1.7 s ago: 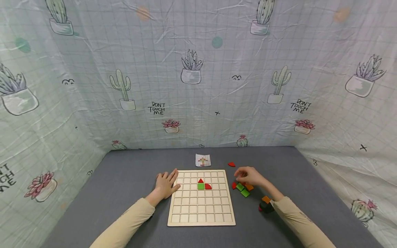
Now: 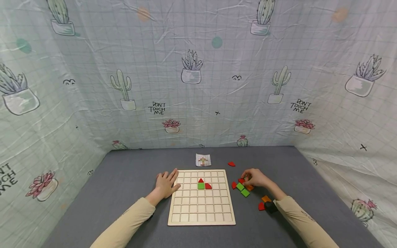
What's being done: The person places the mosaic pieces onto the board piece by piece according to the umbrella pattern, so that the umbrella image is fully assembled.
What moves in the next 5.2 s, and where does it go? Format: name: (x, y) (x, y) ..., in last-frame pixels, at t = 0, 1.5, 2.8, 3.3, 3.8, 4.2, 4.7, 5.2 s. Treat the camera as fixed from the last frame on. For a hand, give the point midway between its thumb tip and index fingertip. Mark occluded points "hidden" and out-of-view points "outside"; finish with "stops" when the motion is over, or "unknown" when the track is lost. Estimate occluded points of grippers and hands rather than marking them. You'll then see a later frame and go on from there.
red quarter-circle mosaic piece: (242, 180) (242, 182) (242, 179) (239, 179) (232, 179) (224, 182) (213, 186) (204, 187)
right hand: (241, 182) (240, 183) (242, 181) (239, 180) (231, 181) (224, 185) (213, 188) (203, 188)

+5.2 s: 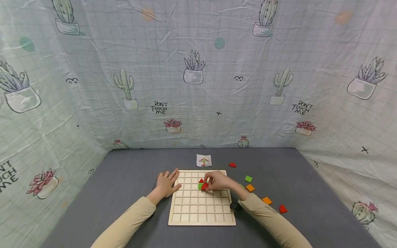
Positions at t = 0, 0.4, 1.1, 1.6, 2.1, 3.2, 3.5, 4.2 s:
red quarter-circle mosaic piece: (205, 187) (199, 187) (194, 185) stops
right hand: (204, 188) (199, 189) (194, 188) (193, 188) (194, 187) (219, 187) (229, 189) (250, 187)

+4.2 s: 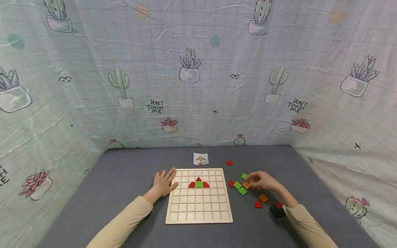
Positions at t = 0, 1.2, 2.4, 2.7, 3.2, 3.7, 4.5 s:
orange square mosaic piece: (247, 185) (247, 185) (247, 186) (248, 185) (248, 184) (245, 184) (233, 187)
right hand: (246, 184) (247, 186) (250, 187) (249, 187) (250, 185) (247, 186) (235, 189)

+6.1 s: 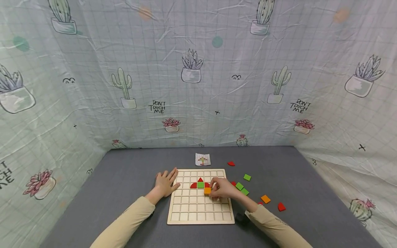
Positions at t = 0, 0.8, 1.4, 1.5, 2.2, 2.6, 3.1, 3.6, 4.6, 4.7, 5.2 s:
right hand: (209, 194) (202, 194) (202, 194) (202, 194) (203, 194) (206, 192) (216, 191) (232, 186) (251, 177) (251, 178) (249, 180)

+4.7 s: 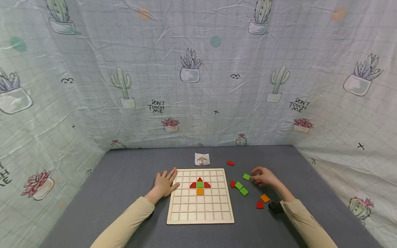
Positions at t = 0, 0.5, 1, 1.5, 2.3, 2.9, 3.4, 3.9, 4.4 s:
green square mosaic piece: (247, 177) (247, 177) (247, 177) (247, 177) (246, 176) (243, 176) (235, 179) (227, 184) (219, 188)
right hand: (250, 177) (248, 180) (248, 180) (249, 180) (248, 179) (245, 178) (237, 181) (228, 186) (220, 191)

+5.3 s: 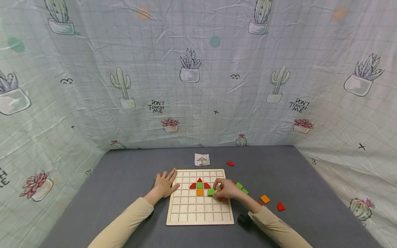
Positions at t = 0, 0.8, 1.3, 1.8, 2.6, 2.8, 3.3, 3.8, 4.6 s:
right hand: (212, 195) (209, 194) (209, 194) (209, 194) (213, 190) (216, 189) (225, 188) (236, 188) (245, 188)

